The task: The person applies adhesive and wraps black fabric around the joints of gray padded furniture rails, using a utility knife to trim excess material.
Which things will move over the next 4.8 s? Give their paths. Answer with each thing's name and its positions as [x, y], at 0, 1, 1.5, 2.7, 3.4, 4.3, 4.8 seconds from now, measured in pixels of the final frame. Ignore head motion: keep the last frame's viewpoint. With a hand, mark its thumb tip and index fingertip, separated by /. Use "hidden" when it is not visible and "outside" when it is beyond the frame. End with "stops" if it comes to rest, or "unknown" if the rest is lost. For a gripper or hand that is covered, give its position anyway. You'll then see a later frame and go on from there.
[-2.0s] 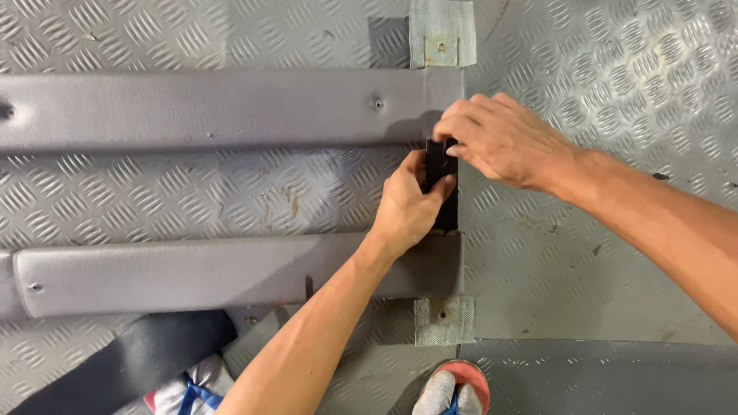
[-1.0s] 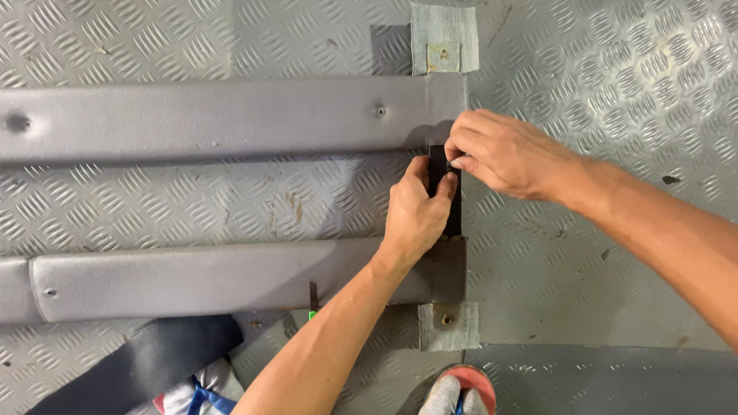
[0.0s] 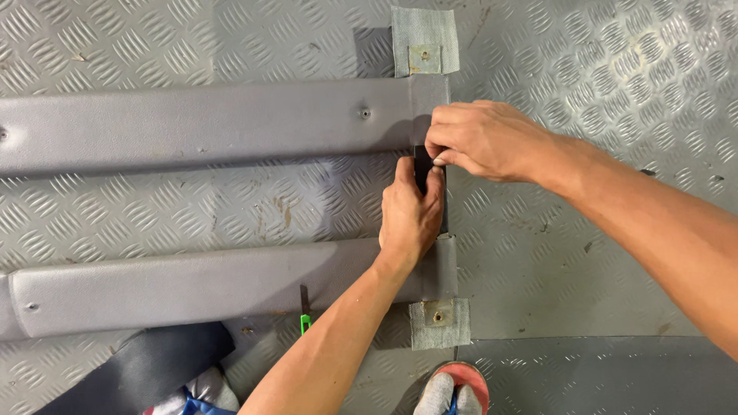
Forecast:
green utility knife: [304, 319] [304, 319] [304, 319] [304, 319] [304, 319] [418, 282] [455, 216]
long black fabric piece: [429, 187] [424, 190] [423, 187] [419, 181] [420, 176] stops
left hand: [436, 165]/[422, 171] [425, 165]/[415, 168] [432, 158]/[414, 169] [424, 190]/[431, 182] [425, 152]/[415, 163] [402, 103]/[392, 99] [418, 117]/[419, 106]
right hand: [439, 161]/[441, 152] [444, 156]/[433, 140] [427, 145]/[431, 141] [416, 147]/[435, 133] [425, 236]/[438, 226] [409, 277]/[406, 247] [439, 172]/[440, 138]

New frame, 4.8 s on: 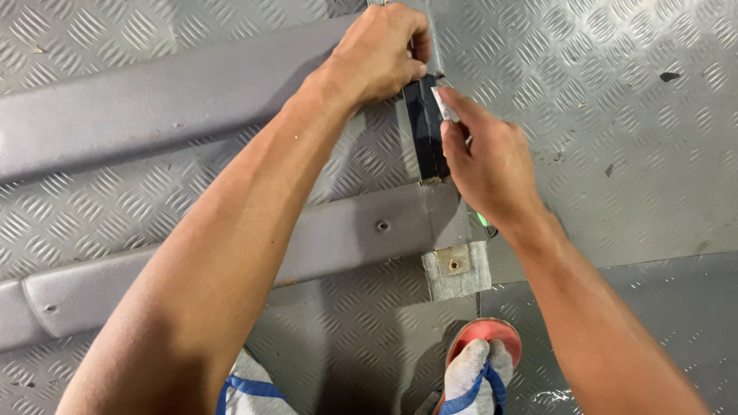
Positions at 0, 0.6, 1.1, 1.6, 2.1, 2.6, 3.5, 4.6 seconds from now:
green utility knife: [467, 164] [459, 153] [461, 153] [467, 153] [473, 157] [477, 159] [478, 155] [454, 146]
left hand: [417, 67]/[417, 55] [424, 71]/[420, 60] [427, 70]/[423, 61] [429, 68]/[427, 59] [429, 68]/[430, 59] [429, 67]/[429, 60] [431, 66]/[431, 59] [399, 82]/[411, 65]
right hand: [447, 123]/[443, 84] [441, 114]/[435, 78] [445, 114]/[439, 79] [449, 112]/[439, 80] [451, 115]/[438, 83] [453, 120]/[437, 91] [457, 114]/[447, 82] [443, 101]/[445, 78]

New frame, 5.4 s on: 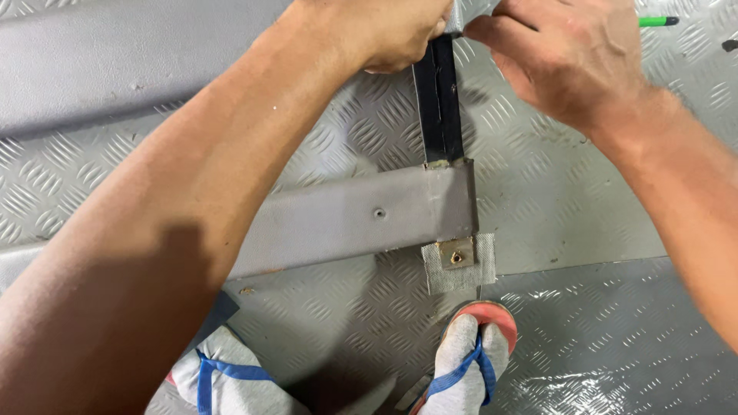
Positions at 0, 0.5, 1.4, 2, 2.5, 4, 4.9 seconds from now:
green utility knife: [571, 25] [555, 22] [562, 20] [566, 23] [565, 25] [537, 33] [549, 36]
left hand: [406, 37]/[410, 40] [393, 36]/[409, 34] [435, 32]/[439, 22] [433, 35]/[442, 12] [431, 33]/[437, 8] [414, 39]/[432, 13] [406, 40]/[419, 26]
right hand: [499, 39]/[483, 40] [482, 39]/[466, 40] [484, 39]/[480, 38] [490, 44]/[495, 46] [500, 44]/[501, 46] [474, 42]/[469, 44] [491, 48]/[502, 50]

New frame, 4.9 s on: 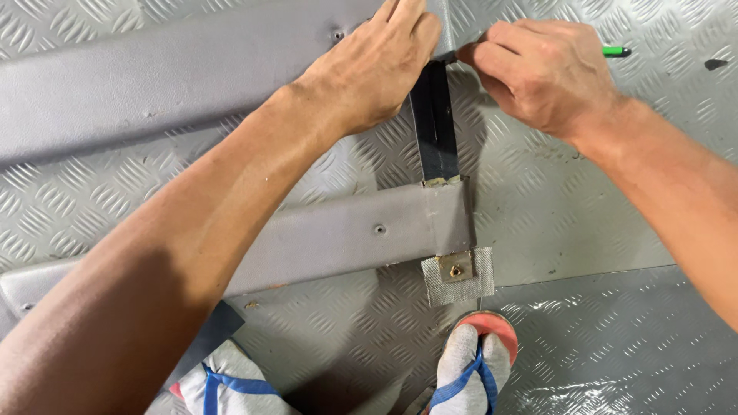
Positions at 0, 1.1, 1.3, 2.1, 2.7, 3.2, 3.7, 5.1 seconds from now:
green utility knife: [540, 53] [529, 107] [520, 187] [506, 212] [530, 201] [528, 207] [518, 205] [518, 205]
left hand: [402, 60]/[414, 46] [391, 75]/[413, 53] [393, 148]/[402, 146] [448, 169]/[425, 158] [430, 70]/[418, 104] [432, 96]/[427, 113] [431, 167]/[414, 150] [430, 277]/[436, 278]
right hand: [484, 65]/[494, 67] [501, 72]/[502, 49] [496, 144]/[489, 110] [482, 176]/[476, 147] [485, 140]/[486, 122] [448, 127]/[460, 141] [458, 182]/[460, 157] [463, 271]/[472, 263]

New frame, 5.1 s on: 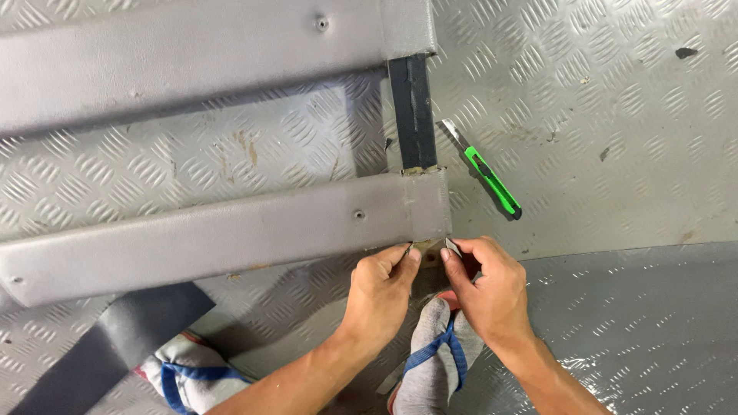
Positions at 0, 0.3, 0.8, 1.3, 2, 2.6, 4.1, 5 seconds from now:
left hand: [413, 257]/[420, 260] [406, 280]/[427, 250] [399, 261]/[413, 246] [404, 246]/[416, 249] [417, 249]/[422, 252] [416, 244]/[418, 251] [427, 257]/[422, 253] [425, 270]/[417, 257]
right hand: [446, 252]/[454, 245] [449, 257]/[459, 257] [459, 264]/[464, 257] [471, 240]/[453, 238] [460, 242]/[450, 246] [450, 239]/[444, 246] [442, 249]/[436, 255] [433, 276]/[447, 241]

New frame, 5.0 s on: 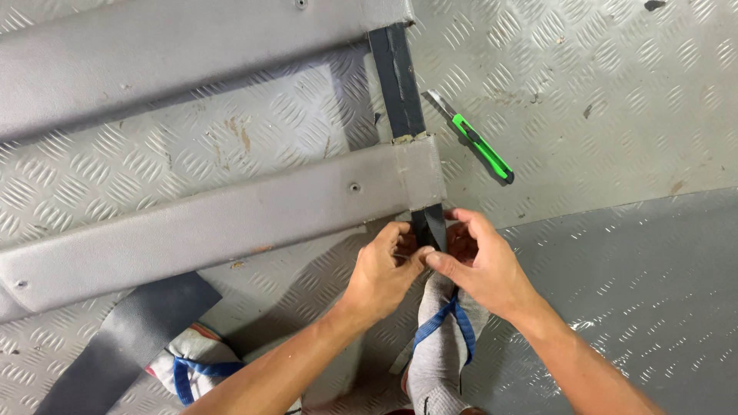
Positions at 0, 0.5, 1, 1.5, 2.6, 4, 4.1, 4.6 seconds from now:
left hand: [425, 249]/[415, 238] [425, 235]/[422, 245] [431, 246]/[427, 242] [424, 227]/[422, 240] outside outside outside outside
right hand: [433, 253]/[443, 218] [438, 216]/[435, 219] [429, 218]/[433, 222] [433, 222]/[431, 228] outside outside [398, 17]/outside outside

